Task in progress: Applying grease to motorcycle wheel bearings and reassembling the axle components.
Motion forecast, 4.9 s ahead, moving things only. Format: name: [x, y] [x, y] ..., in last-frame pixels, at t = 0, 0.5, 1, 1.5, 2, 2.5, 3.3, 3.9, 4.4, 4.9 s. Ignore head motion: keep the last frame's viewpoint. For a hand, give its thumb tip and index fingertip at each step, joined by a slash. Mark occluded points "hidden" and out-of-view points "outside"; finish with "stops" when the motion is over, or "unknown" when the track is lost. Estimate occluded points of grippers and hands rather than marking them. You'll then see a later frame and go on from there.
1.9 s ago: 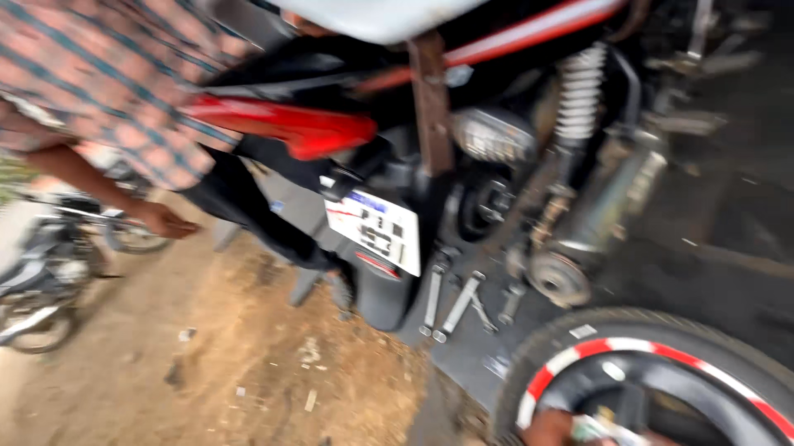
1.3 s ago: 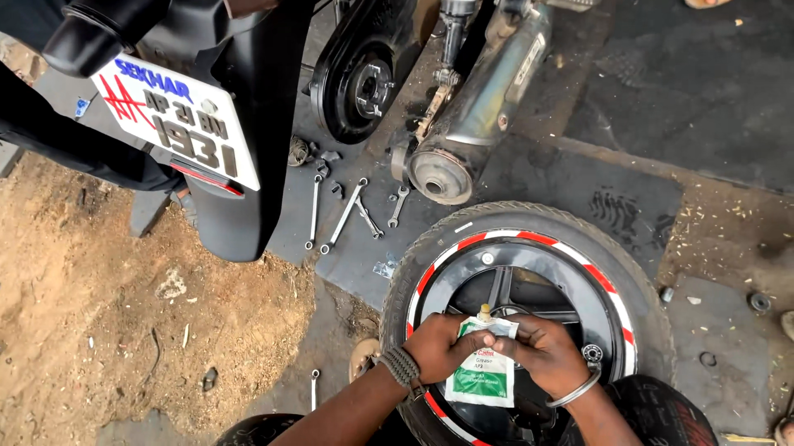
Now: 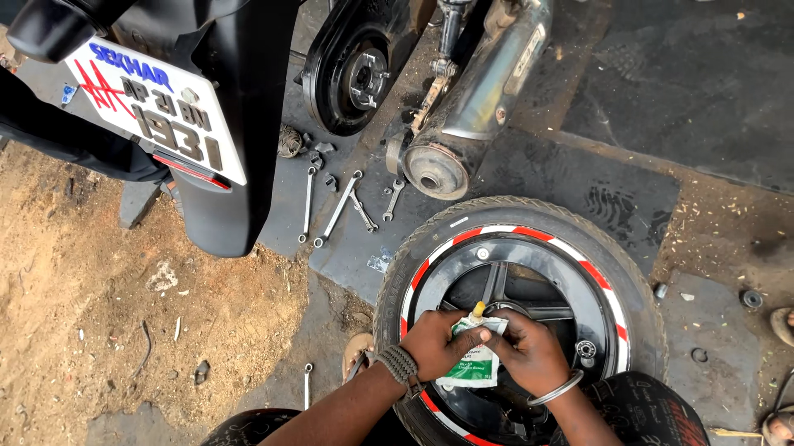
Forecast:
green and white grease sachet: [471, 353] [463, 374] [455, 384] [443, 368] [426, 257] [419, 212] stops
small steel ball bearing: [586, 349] [586, 349] [586, 349] [586, 349] [586, 349] [639, 322] outside [455, 405] [430, 395] [466, 365]
left hand: [488, 335]/[473, 326] [487, 356]/[463, 348] [480, 353]/[460, 344] [461, 338]/[427, 349] [407, 263]/[409, 268] [587, 359]/[574, 327] [547, 303]/[544, 265] [513, 325]/[514, 279] [510, 329]/[502, 286] [502, 333]/[506, 287]
right hand: [484, 335]/[486, 322] [489, 343]/[479, 313] [480, 343]/[472, 321] [487, 345]/[472, 324] [575, 301]/[576, 278] [673, 316]/[679, 290] [586, 320]/[573, 271] [533, 355]/[523, 279] [525, 351]/[513, 289] [533, 338]/[522, 289]

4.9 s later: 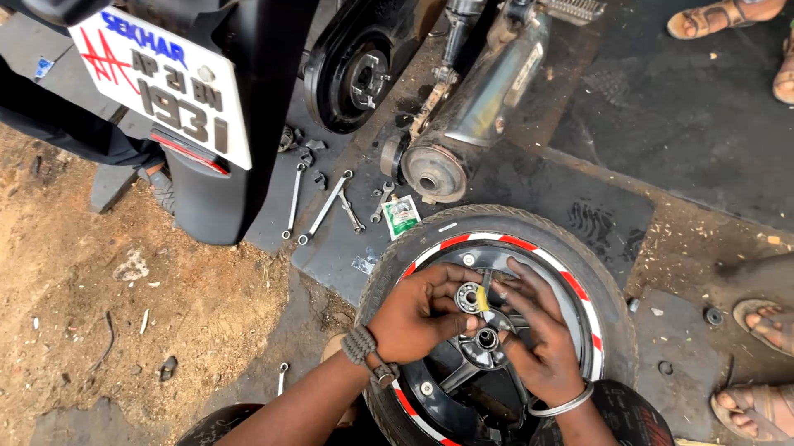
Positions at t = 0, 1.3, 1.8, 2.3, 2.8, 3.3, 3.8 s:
small steel ball bearing: [470, 297] [477, 302] [469, 288] [457, 270] [450, 269] [457, 268] [458, 294]
left hand: [475, 324]/[481, 282] [479, 335]/[484, 288] [465, 319]/[475, 281] [464, 298]/[456, 262] [458, 296]/[447, 254] [458, 294]/[458, 258] [453, 314]/[468, 290]
right hand: [502, 333]/[496, 285] [494, 341]/[489, 288] [486, 340]/[476, 278] [474, 332]/[470, 265] [473, 324]/[473, 262] [465, 332]/[467, 265] [486, 318]/[475, 279]

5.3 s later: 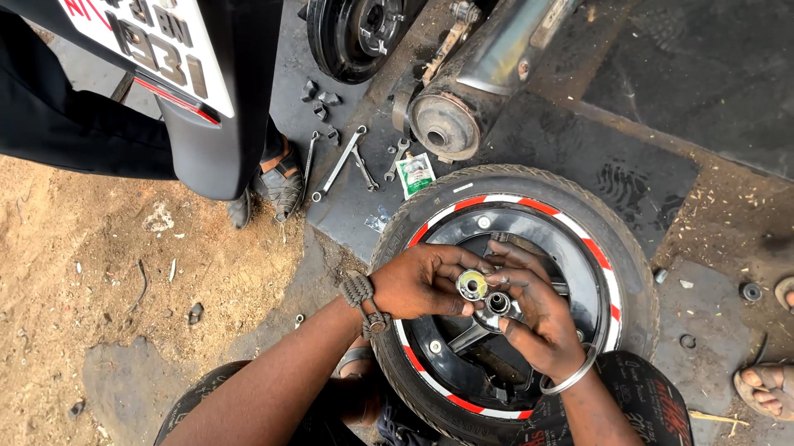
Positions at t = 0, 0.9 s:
small steel ball bearing: [471, 285] [457, 249]
left hand: [469, 311]/[489, 270] [462, 275]/[461, 238]
right hand: [502, 322]/[490, 277] [480, 310]/[474, 252]

